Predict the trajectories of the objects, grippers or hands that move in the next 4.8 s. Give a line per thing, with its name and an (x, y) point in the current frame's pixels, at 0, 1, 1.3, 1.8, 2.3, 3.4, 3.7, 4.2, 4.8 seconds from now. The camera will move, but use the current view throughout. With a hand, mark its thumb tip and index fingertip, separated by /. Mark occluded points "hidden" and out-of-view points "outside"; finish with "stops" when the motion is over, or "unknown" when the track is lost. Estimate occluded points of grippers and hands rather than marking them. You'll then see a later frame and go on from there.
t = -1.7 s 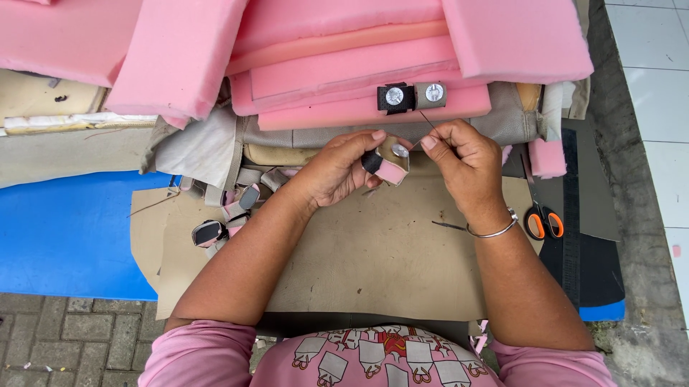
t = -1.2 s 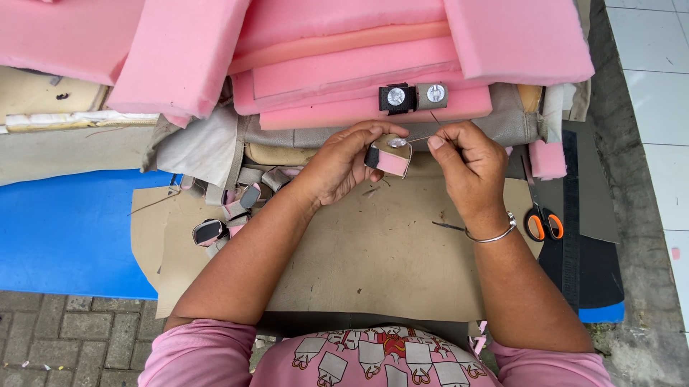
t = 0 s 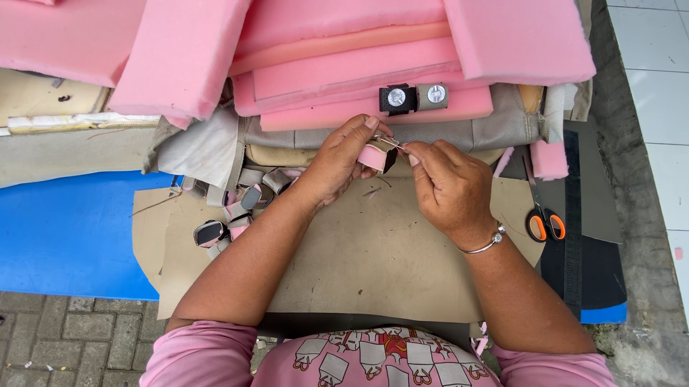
small tan, pink and black fabric cube with silver button: (378, 154) (385, 141) (390, 139) (391, 142) (390, 145) (382, 135) (392, 146) (399, 155) (397, 148)
long metal needle with thread: (394, 145) (402, 135) (411, 136) (412, 142) (414, 140) (435, 120) (419, 131) (413, 131) (414, 145)
left hand: (376, 117)/(391, 130) (363, 109)/(397, 114) (384, 131)/(391, 116) (394, 139)/(395, 118) (397, 143)/(395, 125) (400, 143)/(387, 113) (407, 156)/(398, 120) (410, 168)/(409, 129) (396, 149)/(395, 125)
right hand: (417, 153)/(404, 147) (417, 141)/(412, 137) (425, 139)/(419, 137) (427, 141)/(423, 136) (425, 139)/(430, 118) (434, 133)/(433, 127) (417, 142)/(415, 132) (423, 138)/(422, 142) (413, 150)/(410, 141)

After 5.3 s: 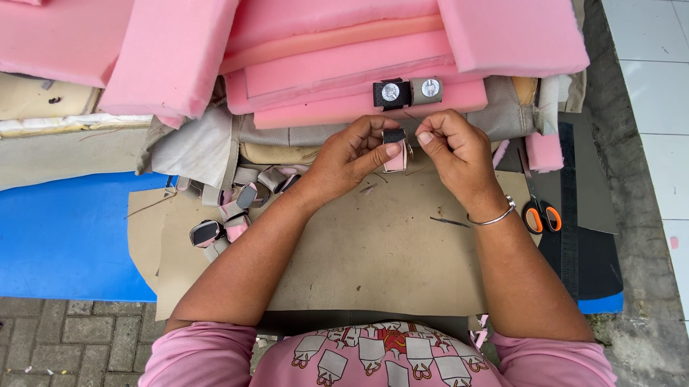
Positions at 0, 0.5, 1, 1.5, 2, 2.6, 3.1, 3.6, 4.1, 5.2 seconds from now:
small tan, pink and black fabric cube with silver button: (395, 148) (383, 137) (382, 140) (387, 146) (386, 144) (389, 146) (390, 142) (389, 142) (392, 142) (388, 159)
long metal needle with thread: (415, 118) (405, 128) (401, 145) (434, 123) (403, 139) (400, 139) (400, 133) (404, 133) (407, 134) (404, 148)
left hand: (395, 149)/(395, 125) (375, 125)/(386, 104) (373, 121)/(384, 113) (380, 125)/(388, 122) (379, 121)/(379, 124) (381, 122)/(381, 127) (377, 128)/(377, 126) (373, 127)/(377, 127) (382, 128)/(383, 127) (390, 154)/(400, 129)
right hand: (422, 130)/(420, 132) (428, 137)/(414, 130) (407, 147)/(408, 150) (435, 133)/(434, 120) (427, 142)/(417, 142) (423, 146)/(412, 144) (422, 143)/(415, 138) (422, 137)/(414, 135) (417, 137)/(418, 135) (411, 143)/(408, 146)

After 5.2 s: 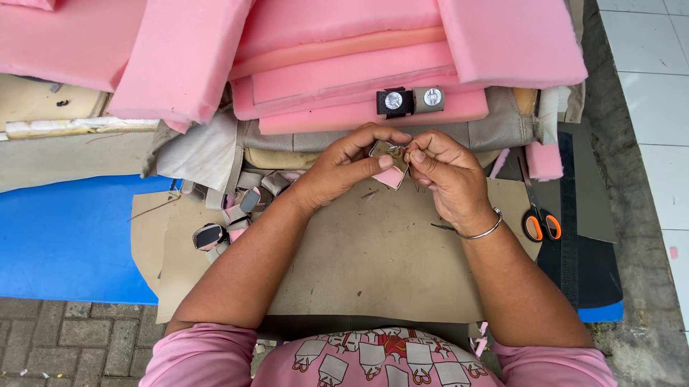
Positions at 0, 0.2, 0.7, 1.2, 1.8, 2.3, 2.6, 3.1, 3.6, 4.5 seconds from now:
small tan, pink and black fabric cube with silver button: (391, 164) (388, 169) (385, 170) (386, 163) (389, 149) (384, 138) (383, 134) (386, 135) (394, 153) (379, 132)
long metal needle with thread: (406, 154) (402, 155) (395, 157) (407, 155) (406, 150) (404, 145) (401, 152) (405, 148) (415, 146) (405, 140)
left hand: (392, 160)/(402, 136) (394, 176)/(400, 146) (397, 189)/(394, 155) (397, 175)/(391, 144) (395, 165)/(391, 120) (389, 153)/(385, 110) (387, 146)/(380, 104) (387, 146)/(377, 113) (399, 167)/(400, 128) (381, 135)/(374, 113)
right hand: (413, 149)/(410, 152) (409, 153)/(406, 157) (406, 154)/(402, 163) (418, 152)/(413, 158) (415, 154)/(415, 140) (406, 154)/(411, 144) (401, 158)/(406, 153) (400, 158)/(407, 150) (415, 147)/(418, 146) (424, 147)/(418, 145)

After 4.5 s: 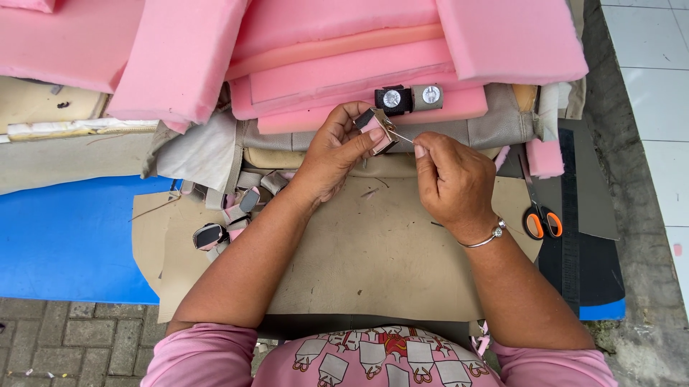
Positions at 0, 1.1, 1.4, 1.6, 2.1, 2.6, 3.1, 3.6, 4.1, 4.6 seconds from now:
small tan, pink and black fabric cube with silver button: (377, 130) (379, 135) (385, 143) (384, 141) (377, 129) (370, 122) (371, 125) (382, 147) (384, 148) (395, 154)
long metal needle with thread: (403, 138) (407, 133) (405, 133) (411, 131) (408, 141) (410, 133) (401, 137) (396, 138) (399, 139) (415, 131)
left hand: (379, 133)/(372, 112) (390, 141)/(378, 114) (399, 153)/(388, 122) (396, 155)/(387, 122) (389, 144)/(382, 115) (381, 137)/(372, 108) (365, 121)/(365, 102) (371, 122)/(376, 126) (372, 124)/(385, 115) (381, 142)/(395, 135)
right hand: (422, 145)/(416, 143) (423, 141)/(419, 139) (419, 140)/(416, 138) (427, 135)/(424, 135) (425, 145)/(422, 148) (432, 139)/(423, 141) (420, 144)/(414, 138) (420, 146)/(413, 143) (422, 143)/(415, 142) (437, 137)/(432, 135)

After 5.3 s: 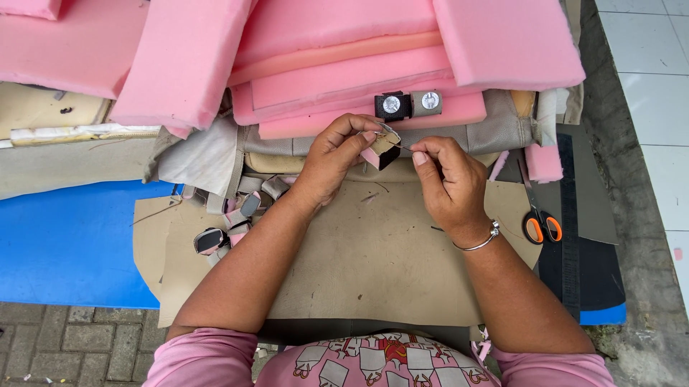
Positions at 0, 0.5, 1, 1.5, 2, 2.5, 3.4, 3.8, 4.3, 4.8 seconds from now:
small tan, pink and black fabric cube with silver button: (382, 147) (373, 138) (367, 131) (363, 130) (363, 129) (374, 132) (370, 129) (364, 118) stops
long metal needle with thread: (401, 147) (384, 138) (381, 125) (370, 119) (367, 121) (376, 120) (381, 120) (370, 122) stops
left hand: (373, 133)/(379, 126) (372, 131)/(373, 123) (359, 117)/(361, 110) (352, 115)/(356, 109) (351, 116)/(355, 109) (362, 129)/(361, 110) (355, 126)/(360, 106) stops
right hand: (422, 152)/(415, 146) (398, 145)/(396, 148) (401, 127)/(396, 128) (394, 123)/(385, 122) (388, 127)/(380, 124) (396, 115)/(391, 119) (406, 117)/(399, 124) (394, 122)/(384, 125) stops

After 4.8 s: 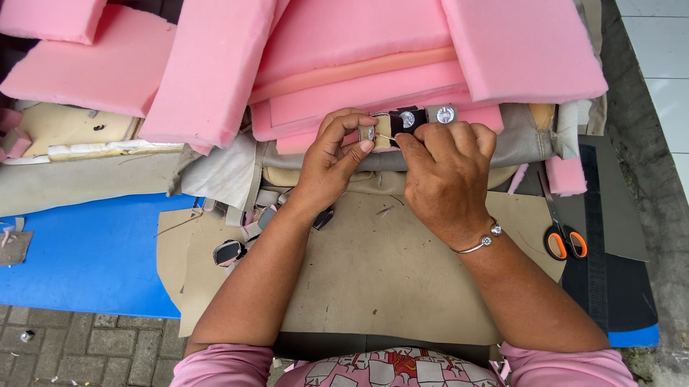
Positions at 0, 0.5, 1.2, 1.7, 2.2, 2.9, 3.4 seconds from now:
left hand: (370, 140)/(372, 120) (370, 140)/(373, 121) (369, 139)/(373, 120) (371, 142)/(375, 123) (369, 141)/(371, 120) (365, 139)/(346, 107) (372, 146)/(363, 109)
right hand: (406, 137)/(400, 140) (404, 136)/(399, 140) (409, 135)/(400, 140) (399, 138)/(395, 141) (405, 134)/(398, 139) (409, 138)/(400, 141) (429, 139)/(394, 134)

